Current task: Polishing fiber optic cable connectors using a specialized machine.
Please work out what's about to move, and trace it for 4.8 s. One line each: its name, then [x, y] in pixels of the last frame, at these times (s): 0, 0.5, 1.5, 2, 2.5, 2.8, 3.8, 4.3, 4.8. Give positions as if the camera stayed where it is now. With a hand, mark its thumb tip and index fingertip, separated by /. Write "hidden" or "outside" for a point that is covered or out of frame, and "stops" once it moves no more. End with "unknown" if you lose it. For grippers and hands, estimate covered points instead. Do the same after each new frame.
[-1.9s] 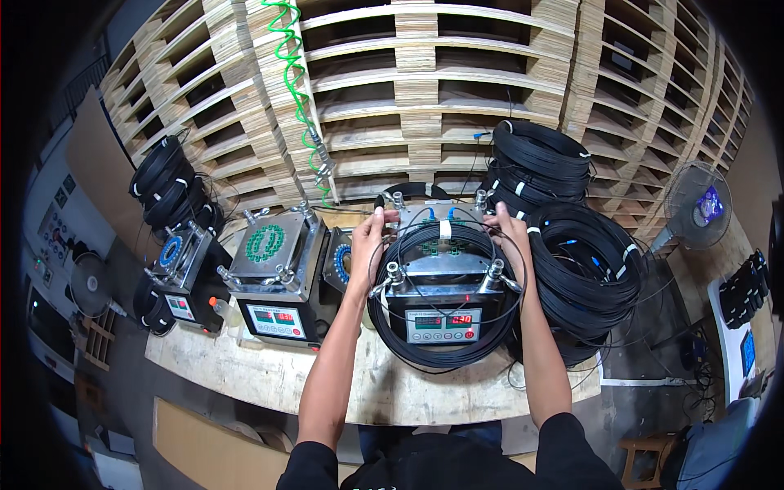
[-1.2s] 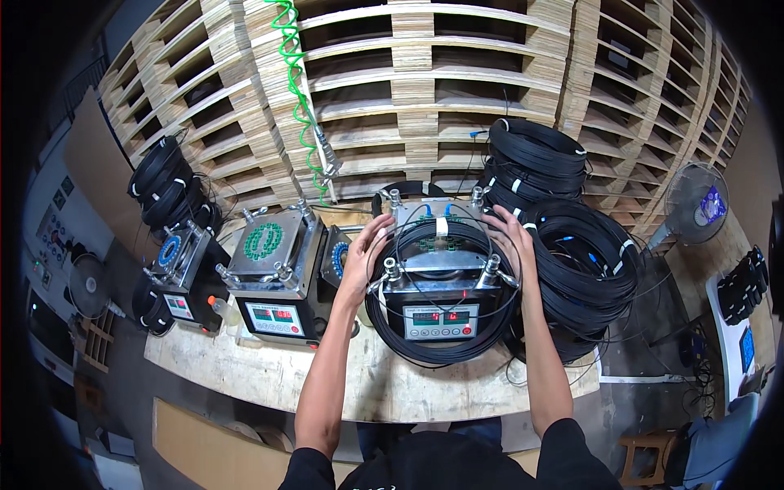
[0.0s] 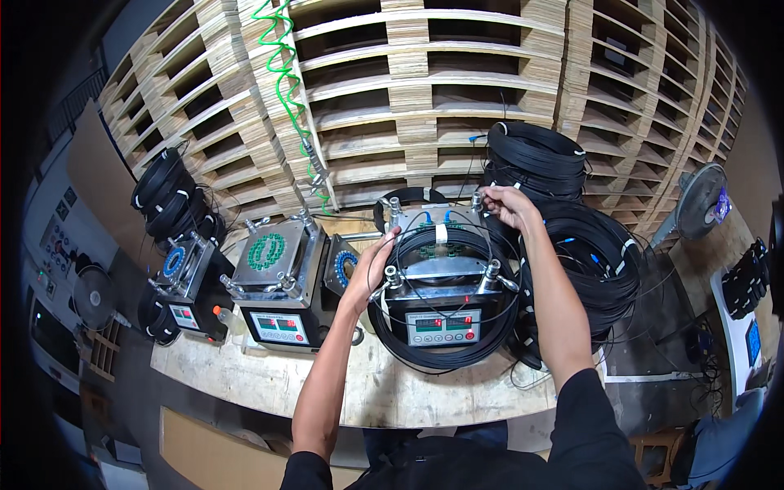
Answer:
left hand: [391, 240]/[399, 231] [388, 241]/[395, 231] [380, 196]/[390, 196] [384, 188]/[401, 197] [378, 228]/[387, 220] [381, 294]/[377, 290] [421, 290]/[375, 250] [426, 287]/[390, 247] [428, 289]/[385, 248]
right hand: [483, 187]/[481, 194] [461, 189]/[478, 180] [478, 208]/[479, 195] [480, 205]/[480, 193] [523, 227]/[505, 217] [535, 267]/[517, 252] [508, 285]/[514, 276] [503, 282]/[517, 283] [475, 302]/[483, 291]

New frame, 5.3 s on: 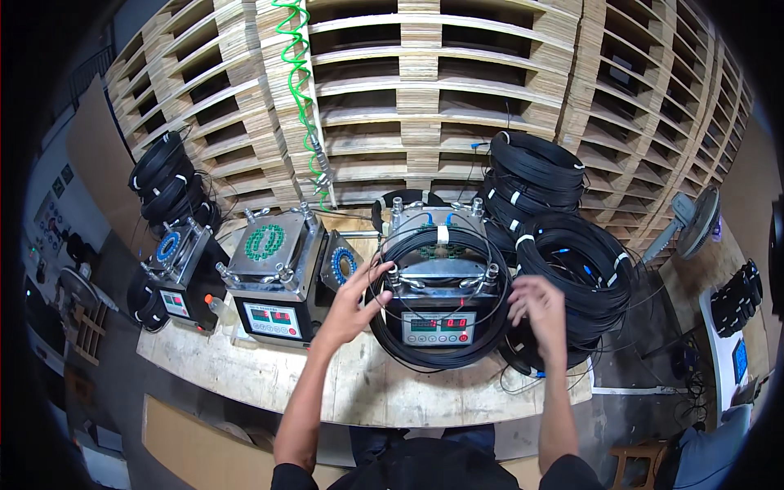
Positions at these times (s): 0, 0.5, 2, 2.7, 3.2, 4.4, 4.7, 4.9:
left hand: [394, 297]/[393, 262] [366, 255]/[373, 249] [374, 232]/[373, 237] [375, 247]/[376, 234] [427, 214]/[436, 189] [438, 219]/[436, 220] [444, 226]/[445, 222] [433, 225]/[443, 217]
right hand: [520, 292]/[510, 284] [453, 223]/[453, 218] [487, 222]/[480, 214] [499, 248]/[495, 245] [467, 217]/[458, 207] [464, 221]/[456, 213] [465, 222]/[455, 214] [475, 216]/[461, 209]

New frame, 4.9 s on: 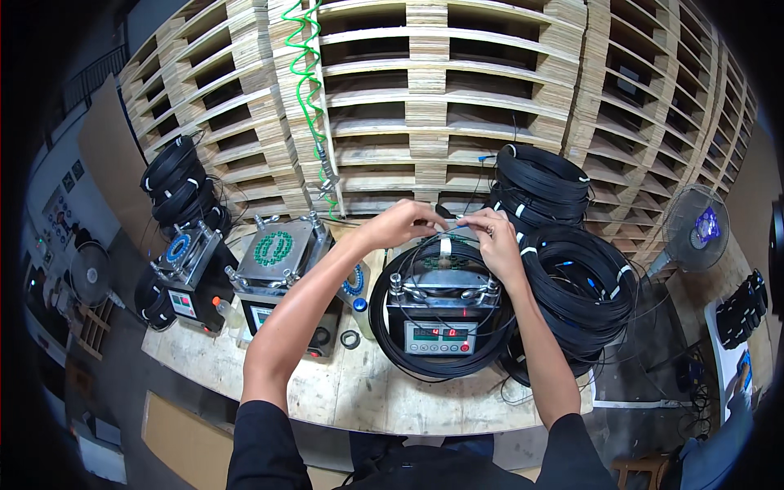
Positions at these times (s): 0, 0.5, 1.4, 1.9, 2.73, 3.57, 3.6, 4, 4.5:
coiled black fiber cable with blue connectors: [442, 307] [443, 308] [433, 391] [418, 430] [418, 419] stops
square metal fixture plate with green sockets: [443, 255] [443, 255] [443, 255] [443, 255] [443, 255] [443, 213] [438, 211] [421, 215] [404, 202]
left hand: [435, 237]/[444, 229] [426, 229]/[427, 241] [428, 331]/[416, 316] [409, 386]/[405, 375] [395, 361]/[385, 356] [411, 252]/[411, 228] [410, 248]/[410, 226] [397, 244]/[396, 240] [391, 240]/[386, 250]
right hand: [475, 229]/[462, 222] [459, 253]/[457, 241] [457, 332]/[455, 311] [432, 385]/[436, 374] [453, 377]/[454, 369] [487, 183]/[484, 191] [483, 181]/[480, 190] [440, 180]/[439, 199] [415, 160]/[425, 186]

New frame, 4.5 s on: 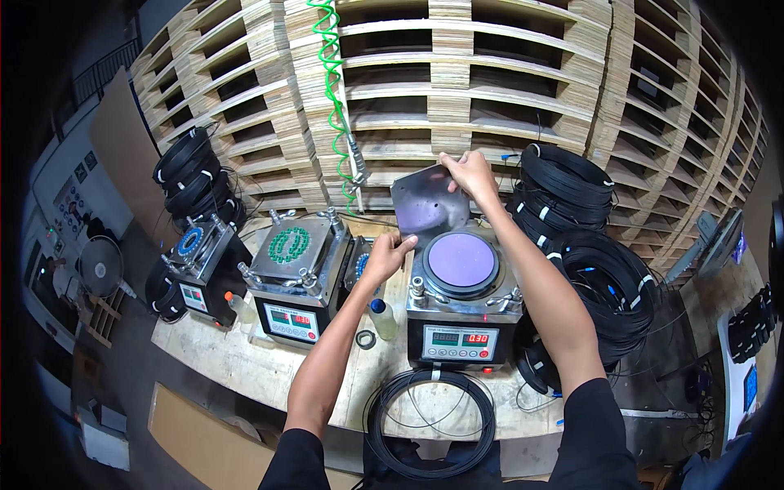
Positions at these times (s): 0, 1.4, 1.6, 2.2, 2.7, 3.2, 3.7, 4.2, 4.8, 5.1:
metal air gun on green hose: [356, 162] [344, 164] [329, 148] [443, 199] [463, 222] [518, 252] [488, 215] [489, 212] [548, 245] [557, 248]
left hand: [415, 239]/[408, 248] [346, 157]/[351, 147] [327, 134]/[339, 126] [386, 142]/[411, 139] [422, 241]/[419, 237] [419, 240]/[416, 243] [419, 242]/[418, 237] [420, 242]/[419, 239] [411, 240]/[399, 225] [472, 274]/[462, 248]
right hand: [442, 157]/[452, 184] [525, 227]/[527, 244] [508, 203]/[511, 219] [429, 226]/[394, 192] [454, 228]/[439, 216] [504, 253]/[492, 235] [476, 224]/[460, 207] [475, 213]/[456, 204] [524, 249]/[511, 239] [533, 254]/[521, 243]

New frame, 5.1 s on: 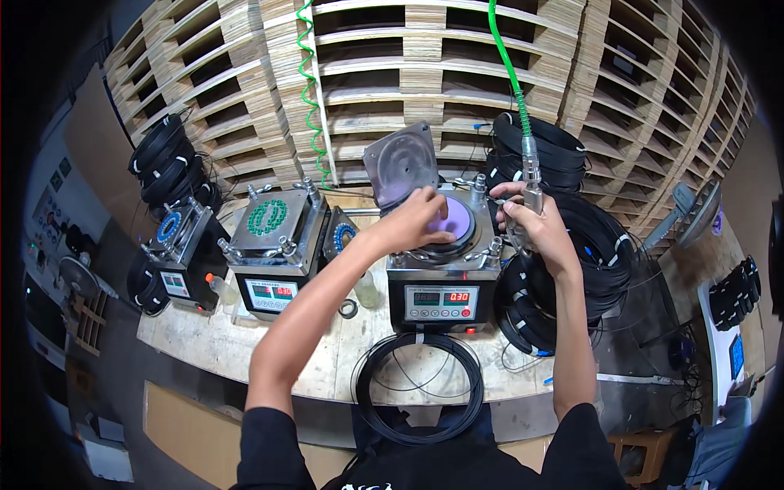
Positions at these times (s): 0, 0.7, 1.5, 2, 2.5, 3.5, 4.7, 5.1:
metal air gun on green hose: [530, 194] [539, 208] [481, 197] [508, 165] [527, 174] [326, 133] [334, 145] [334, 145]
round purple polishing pad: [446, 219] [437, 199] [416, 187] [419, 183] [441, 221] stops
left hand: [449, 234]/[437, 209] [436, 220]/[453, 194] [405, 195]/[407, 168] [410, 186]/[418, 163] [432, 248]/[449, 224] [330, 107]/[339, 108] [328, 204]/[322, 180] [374, 297]/[357, 269]
right hand: [508, 209]/[496, 199] [516, 221]/[503, 211] [466, 216]/[451, 207] [487, 181]/[471, 170] [507, 171]/[500, 172] [474, 224]/[468, 218] [500, 241]/[496, 233] [501, 245]/[499, 231]

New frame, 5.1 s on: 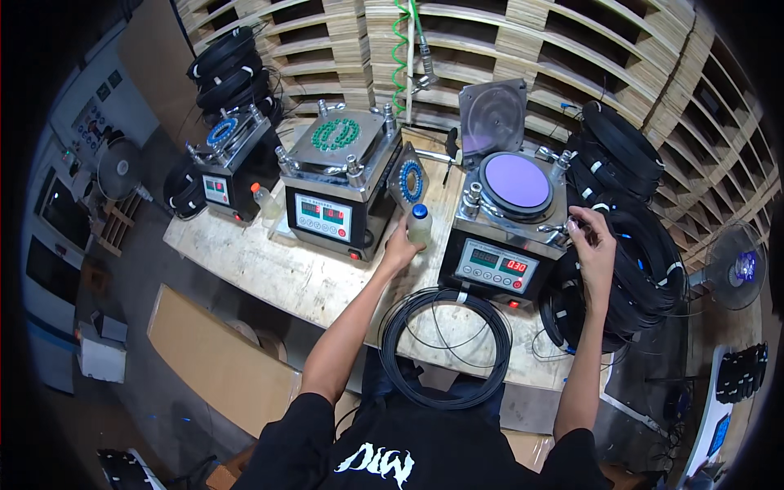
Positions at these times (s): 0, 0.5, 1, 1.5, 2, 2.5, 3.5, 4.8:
clear bottle with blue cap: [419, 228] [468, 158] [491, 150] [534, 135] [481, 148] [524, 130] [487, 155] [416, 227]
left hand: [423, 244]/[412, 211] [444, 179]/[462, 138] [486, 167]/[497, 159] [537, 151]/[532, 150] [482, 164]/[480, 164] [528, 144]/[525, 142] [481, 150]/[478, 151] [421, 239]/[394, 198]
right hand: [572, 226]/[573, 211] [569, 229]/[567, 216] [564, 228]/[562, 215] [563, 228]/[562, 216] [564, 227]/[563, 214] [564, 228]/[562, 216] [563, 227]/[562, 216] [556, 156]/[550, 153]

